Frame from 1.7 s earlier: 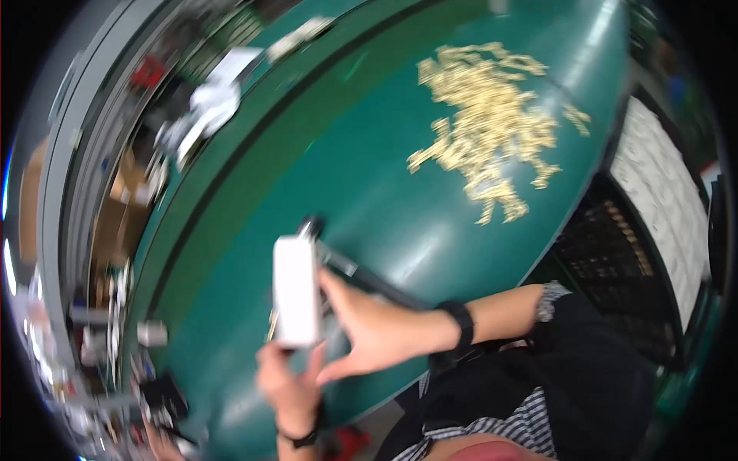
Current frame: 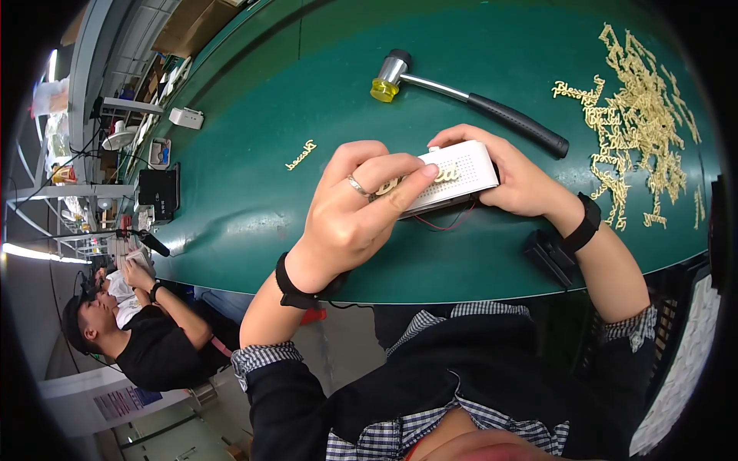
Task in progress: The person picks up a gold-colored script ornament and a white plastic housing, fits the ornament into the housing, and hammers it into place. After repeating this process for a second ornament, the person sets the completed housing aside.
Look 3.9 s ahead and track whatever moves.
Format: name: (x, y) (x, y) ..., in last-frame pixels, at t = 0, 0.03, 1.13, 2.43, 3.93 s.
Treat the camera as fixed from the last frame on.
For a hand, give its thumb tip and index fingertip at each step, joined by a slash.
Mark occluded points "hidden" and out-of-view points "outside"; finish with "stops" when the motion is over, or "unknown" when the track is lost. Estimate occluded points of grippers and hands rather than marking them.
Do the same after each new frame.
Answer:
mallet with yellow and black head: (459, 96) (459, 96) (459, 96) (364, 136) (351, 136)
white plastic housing: (450, 179) (451, 178) (430, 187) (468, 109) (452, 112)
gold script ornament: (417, 180) (418, 180) (416, 182) (465, 85) (464, 95)
left hand: (393, 187)/(433, 170) (395, 189)/(432, 170) (415, 116)/(417, 83) (319, 209)/(339, 208) (343, 213)/(341, 217)
right hand: (484, 196)/(435, 150) (484, 196)/(435, 150) (459, 201)/(432, 167) (483, 126)/(492, 79) (482, 131)/(493, 87)

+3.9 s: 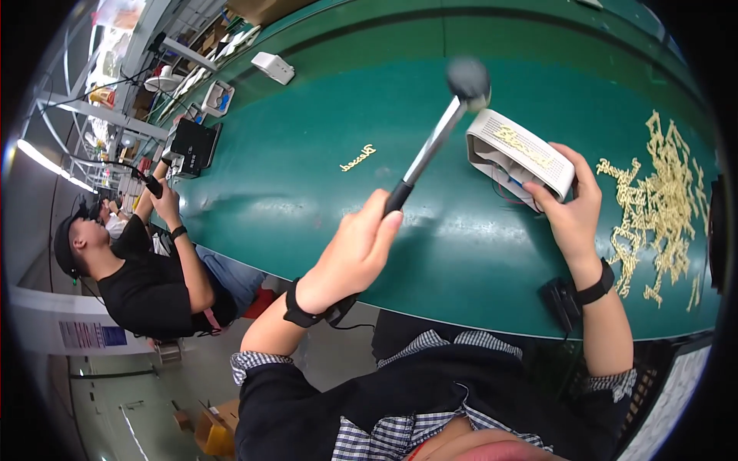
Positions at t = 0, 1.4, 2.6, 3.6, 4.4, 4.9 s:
mallet with yellow and black head: (427, 152) (426, 186) (426, 186) (426, 186) (426, 186) (377, 145)
white plastic housing: (519, 159) (480, 19) (565, 30) stops
white plastic housing: (273, 67) (287, 51) (492, 230) (506, 235) (502, 219) (531, 173)
gold script ornament: (357, 158) (357, 158) (390, 159) (489, 234) (498, 218) (527, 165)
left hand: (399, 219)/(394, 222) (297, 63)/(293, 45) (382, 167)/(389, 163) (470, 243)/(495, 238) (413, 245)/(413, 193) (368, 205)/(371, 217)
right hand: (532, 182)/(551, 146) (473, 57)/outside (513, 257)/(505, 197) (508, 271)/(502, 209) (520, 247)/(524, 216) (535, 199)/(563, 149)

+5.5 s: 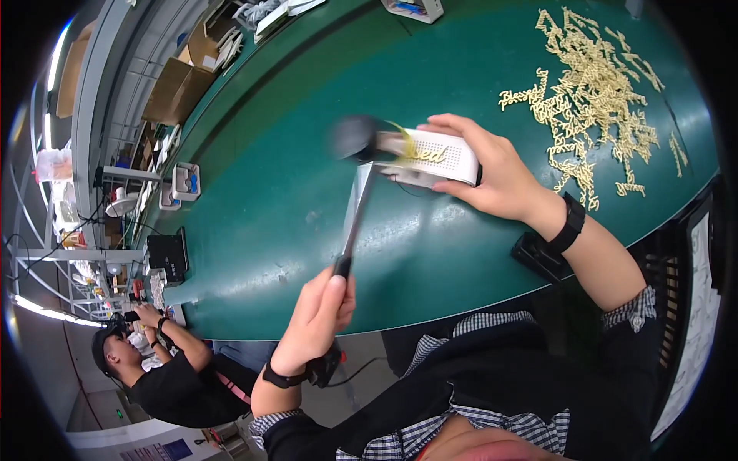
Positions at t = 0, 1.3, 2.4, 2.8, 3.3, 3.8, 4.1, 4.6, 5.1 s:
mallet with yellow and black head: (355, 219) (173, 230) (325, 248) stops
white plastic housing: (429, 159) (499, 164) (374, 7) outside stops
white plastic housing: (186, 181) (186, 181) (186, 181) (184, 188) (205, 148) (385, 256) (391, 260) stops
gold script ornament: (422, 152) (387, 152) hidden hidden hidden hidden hidden hidden hidden
gold script ornament: hidden hidden hidden hidden (502, 101) (416, 171) (384, 224) (388, 212) (392, 200)
gold script ornament: hidden hidden hidden hidden (505, 103) (415, 100) (404, 126) (375, 182) (379, 181)
left hand: (308, 285)/(329, 295) (239, 267)/(262, 281) (279, 255)/(271, 236) (185, 197)/(170, 190) (187, 169)/(182, 161) (358, 295)/(354, 264) (329, 278)/(320, 253) (318, 273)/(310, 252) (366, 248)/(359, 213)
right hand: (439, 184)/(433, 118) (401, 192)/(402, 107) outside (424, 46)/(398, 14) (518, 104)/(509, 89) (420, 118)/(417, 102) (403, 144)/(393, 123) (387, 208)/(385, 204) (383, 170)/(377, 161)

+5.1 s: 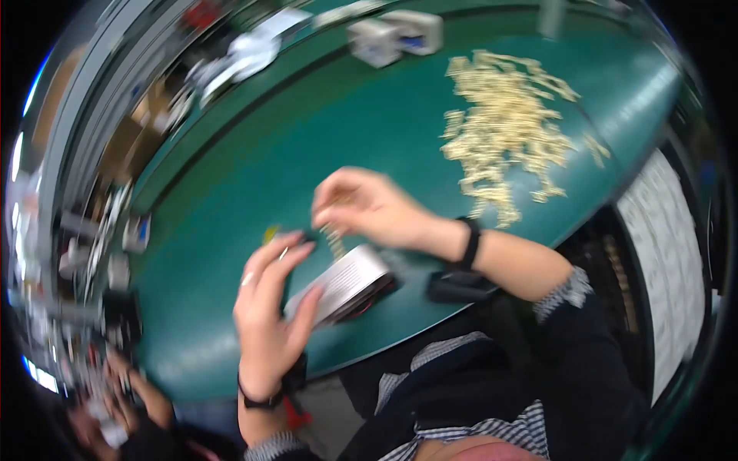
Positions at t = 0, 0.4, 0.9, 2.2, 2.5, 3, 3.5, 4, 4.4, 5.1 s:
mallet with yellow and black head: (274, 236) (274, 236) (274, 236) (276, 290) (236, 285) (245, 270) (200, 284) (243, 276) (251, 283) (285, 302)
white plastic housing: (344, 287) (344, 287) (344, 287) (329, 298) (320, 226) (313, 223) (311, 227) (312, 232) (312, 234) (293, 251)
gold script ornament: (334, 239) (333, 227) (314, 259) (328, 297) (311, 216) (305, 213) (304, 217) (305, 222) (304, 223) (284, 243)
gold script ornament: (321, 229) (326, 226) (333, 219) hidden (369, 196) (363, 194) (362, 199) (365, 205) hidden hidden
left hand: (316, 285)/(307, 251) (319, 269)/(311, 241) (314, 276)/(299, 265) (275, 329)/(256, 312) (250, 323)/(260, 330) (245, 314)/(256, 327) (235, 331)/(254, 339) (257, 336)/(270, 348) (247, 332)/(263, 345) (348, 304)/(299, 246)
right hand: (324, 215)/(319, 207) (332, 198)/(330, 193) (325, 224)/(318, 217) (382, 301)/(347, 271) (358, 243)/(339, 204) (351, 244)/(334, 201) (351, 248)/(333, 205) (355, 253)/(335, 210) (353, 255)/(335, 213) (339, 266)/(332, 232)

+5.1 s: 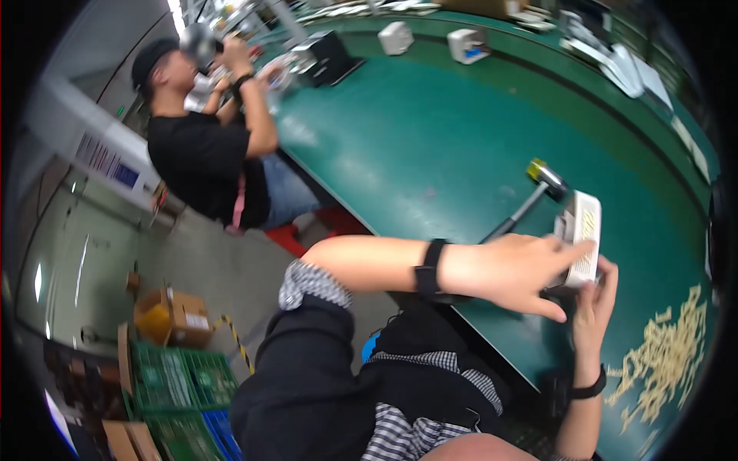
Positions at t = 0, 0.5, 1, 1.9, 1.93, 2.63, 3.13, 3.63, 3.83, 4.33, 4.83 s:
white plastic housing: (579, 239) (588, 207) (586, 108) (604, 131) stops
white plastic housing: (468, 45) (468, 45) (468, 45) (555, 118) (565, 143) (569, 309) (566, 303) (567, 301) (567, 302) (571, 305) (564, 295)
gold script ornament: (588, 230) (603, 181) hidden hidden hidden hidden hidden hidden hidden hidden hidden
gold script ornament: hidden (594, 291) (589, 293) (600, 276) (603, 280) (600, 284) (610, 263) (570, 291) (570, 291) (570, 298) (565, 289)
left hand: (552, 308)/(585, 243) (585, 225)/(602, 197) (581, 115)/(589, 92) (513, 102)/(526, 77) (516, 123)/(535, 97) (584, 287)/(607, 275) (599, 272)/(618, 267) (555, 287)/(576, 291) (551, 285)/(576, 293) (531, 295)/(569, 292) (516, 284)/(550, 220)
right hand: (573, 282)/(589, 261) (596, 286)/(600, 273) (582, 290)/(590, 277) (596, 277)/(605, 259) (601, 275)/(610, 259) (620, 284)/(625, 284) (592, 311)/(604, 286) (572, 329)/(584, 284) (572, 330)/(584, 284) (572, 334)/(579, 306) (556, 338)/(578, 298)

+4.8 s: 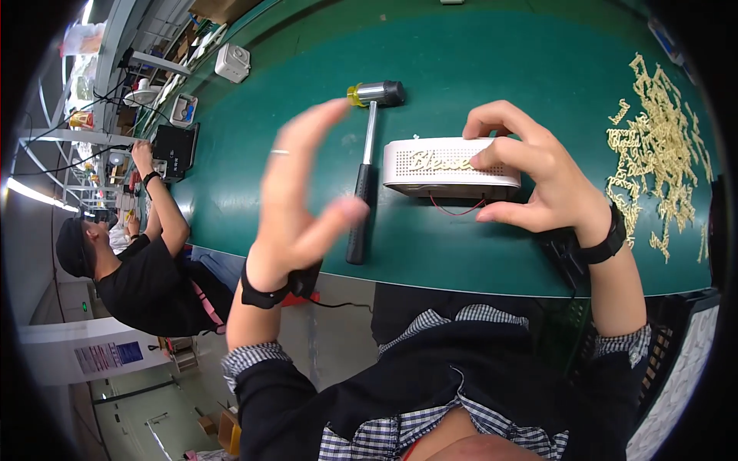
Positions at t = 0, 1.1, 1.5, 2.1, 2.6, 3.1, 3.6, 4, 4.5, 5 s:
mallet with yellow and black head: (367, 165) (214, 121) (223, 114) (373, 126) (236, 121) (347, 157) (359, 131) stops
white plastic housing: (452, 167) (464, 106) (463, 110) (459, 111) (455, 111) (462, 113) (471, 95) (477, 30) outside outside
gold script ornament: (447, 161) (461, 93) (460, 97) (455, 101) (451, 101) (457, 100) (465, 83) (483, 17) outside outside
left hand: (374, 206)/(351, 122) (298, 222)/(307, 227) (279, 188)/(294, 206) (356, 216)/(346, 227) (323, 226)/(327, 234) (324, 202)/(325, 212) (463, 201)/(431, 86) (484, 78)/(491, 29) outside outside
right hand: (484, 214)/(470, 158) (492, 131)/(503, 91) (493, 136)/(504, 99) (489, 136)/(502, 101) (488, 140)/(500, 103) (487, 140)/(502, 104) (485, 131)/(507, 100) (499, 110)/(511, 84) (581, 119)/(591, 99) (596, 123)/(592, 99)

